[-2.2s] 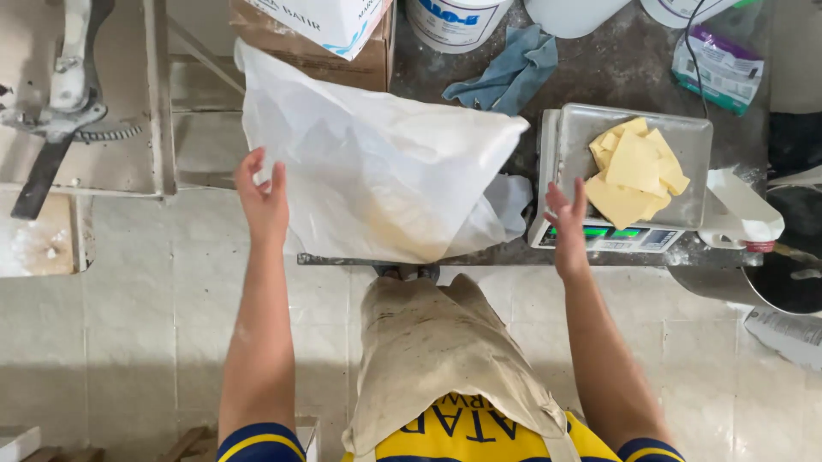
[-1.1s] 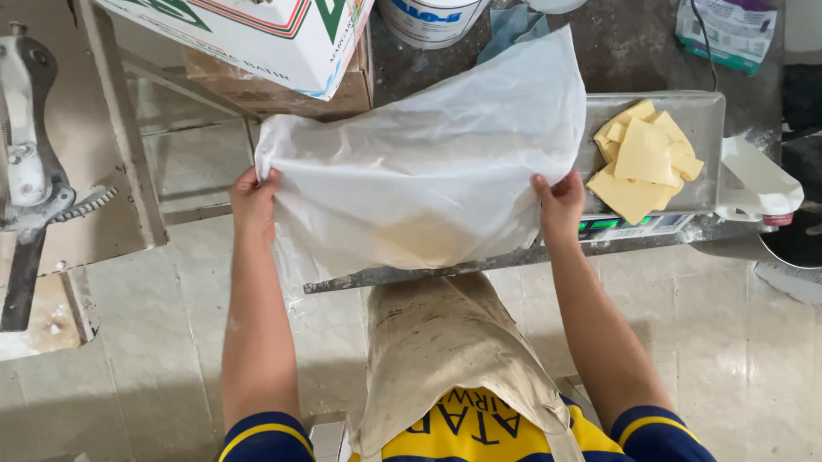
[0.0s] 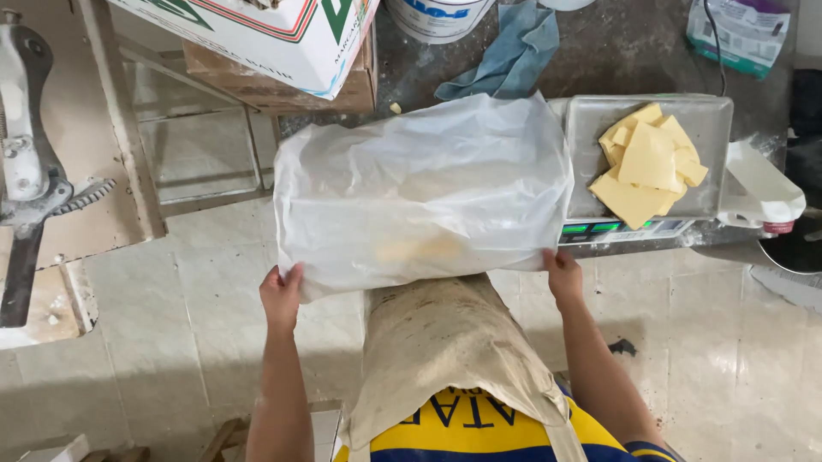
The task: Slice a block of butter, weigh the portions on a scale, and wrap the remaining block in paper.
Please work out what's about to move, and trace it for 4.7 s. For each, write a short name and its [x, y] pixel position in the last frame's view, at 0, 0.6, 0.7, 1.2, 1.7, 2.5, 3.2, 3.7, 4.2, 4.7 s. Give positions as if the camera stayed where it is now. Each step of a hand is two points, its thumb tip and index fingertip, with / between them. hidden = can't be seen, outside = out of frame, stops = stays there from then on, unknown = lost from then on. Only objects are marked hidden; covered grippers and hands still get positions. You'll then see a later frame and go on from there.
white translucent wrapping sheet: [421, 195] [411, 189] [410, 182] [406, 183] [405, 183] [390, 176] [392, 191] [396, 175] stops
large butter block: [419, 241] [419, 241] [419, 241] [418, 226] [417, 225] [411, 193] [410, 204] [402, 175] stops
left hand: [300, 269]/[294, 269] [365, 193]/[362, 185] [360, 176]/[356, 169] [421, 252]/[414, 200] [399, 259]/[415, 198] [395, 229]/[392, 172] [384, 220]/[390, 194] [371, 217]/[367, 138] [365, 203]/[349, 134] [354, 197]/[335, 137]
right hand: [549, 252]/[554, 256] [476, 179]/[476, 168] [473, 157]/[475, 150] [421, 256]/[420, 196] [436, 269]/[419, 195] [439, 239]/[429, 172] [441, 218]/[440, 187] [430, 214]/[451, 144] [450, 200]/[450, 155] [440, 204]/[445, 173]

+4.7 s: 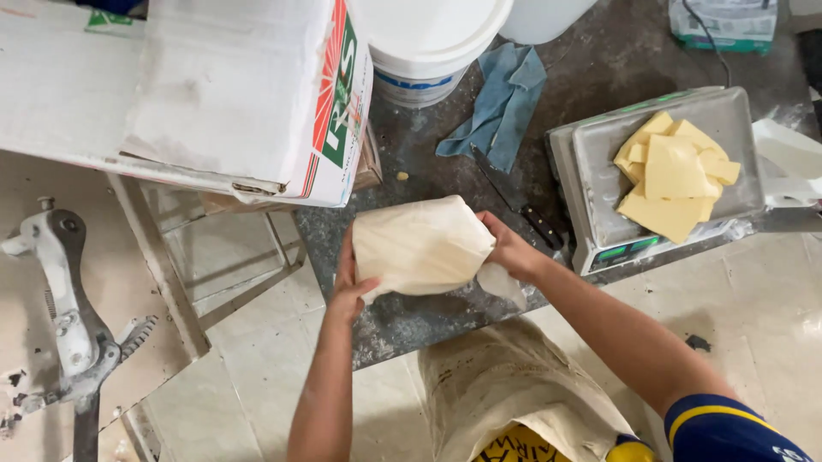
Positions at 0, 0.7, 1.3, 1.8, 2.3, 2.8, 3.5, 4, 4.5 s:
white translucent wrapping sheet: [421, 246] [431, 309] [444, 306] [548, 272] [530, 53] outside [123, 10] outside outside
large butter block: [421, 245] [431, 309] [444, 307] [549, 273] [533, 58] outside [118, 10] outside outside
white printed cardboard box: [205, 96] [205, 96] [205, 96] [144, 114] [128, 66] [125, 105] [140, 79] outside [344, 90]
left hand: [383, 280]/[351, 222] [401, 355]/[406, 315] [485, 390]/[453, 344] [382, 76]/outside [313, 159]/[271, 42] [302, 206]/[265, 167] [179, 158]/outside outside [173, 280]/[166, 250]
right hand: [469, 265]/[466, 231] [491, 295]/[470, 247] [479, 353]/[460, 301] [593, 303]/[565, 267] [613, 113]/[572, 41] outside outside outside [453, 177]/[444, 144]

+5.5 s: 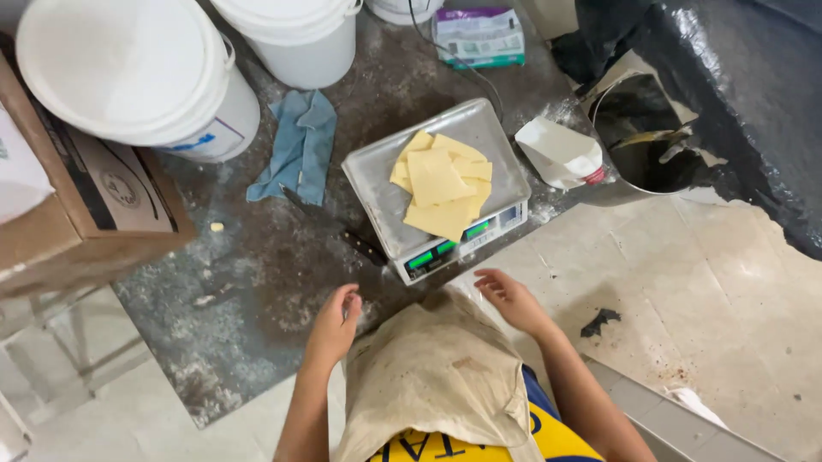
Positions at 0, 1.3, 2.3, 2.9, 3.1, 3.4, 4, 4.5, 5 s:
pile of yellow butter slices: [441, 184] [441, 178] [442, 185] [444, 183] [442, 184] [437, 180] [434, 188] [338, 296] outside
left hand: [355, 294]/[355, 283] [415, 188]/[396, 198] [421, 188]/[409, 196] [417, 188]/[409, 193] [412, 187]/[410, 191] [399, 195]/[404, 199] [384, 206]/[386, 202] [284, 388]/[301, 340] outside
right hand: [480, 288]/[474, 270] [480, 154]/[483, 174] [481, 147]/[492, 182] [495, 140]/[484, 171] [510, 133]/[487, 163] [514, 139]/[473, 162] [446, 189]/[438, 184] [392, 278]/[360, 266] outside

